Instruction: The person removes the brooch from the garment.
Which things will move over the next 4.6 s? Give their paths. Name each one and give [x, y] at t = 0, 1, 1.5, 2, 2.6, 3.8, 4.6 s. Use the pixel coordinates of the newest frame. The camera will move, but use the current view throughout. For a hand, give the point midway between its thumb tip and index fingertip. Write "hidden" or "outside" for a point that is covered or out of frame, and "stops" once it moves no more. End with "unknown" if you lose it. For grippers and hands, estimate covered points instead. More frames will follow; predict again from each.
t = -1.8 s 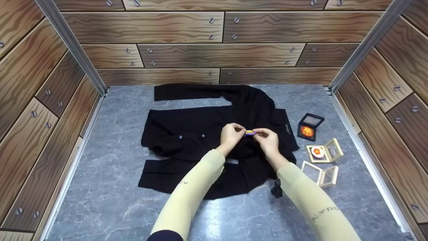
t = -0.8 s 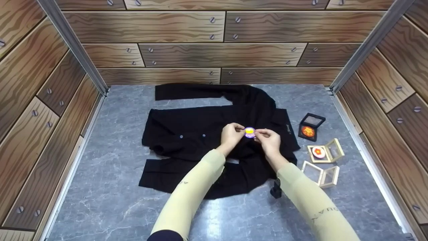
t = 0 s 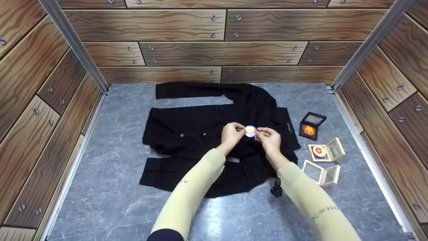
round purple and yellow brooch: [250, 131] [254, 133] [258, 135] [260, 140] [264, 143] [277, 151] [287, 157]
left hand: [250, 132] [254, 134] [256, 136] [258, 139] [261, 142] [268, 146] [275, 153]
right hand: [261, 134] [264, 135] [267, 138] [270, 142] [274, 146] [286, 155] [296, 162]

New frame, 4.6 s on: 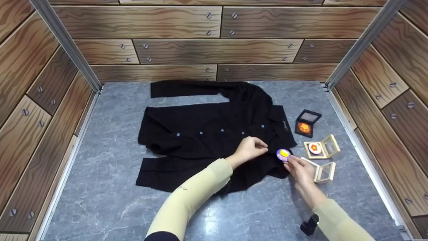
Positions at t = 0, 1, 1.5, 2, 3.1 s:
round purple and yellow brooch: [284, 155] [291, 163] [295, 166] [300, 167] [305, 169]
left hand: [271, 151] [275, 158] [274, 161] [266, 161] [243, 157]
right hand: [293, 159] [299, 170] [302, 172] [306, 172] [311, 175]

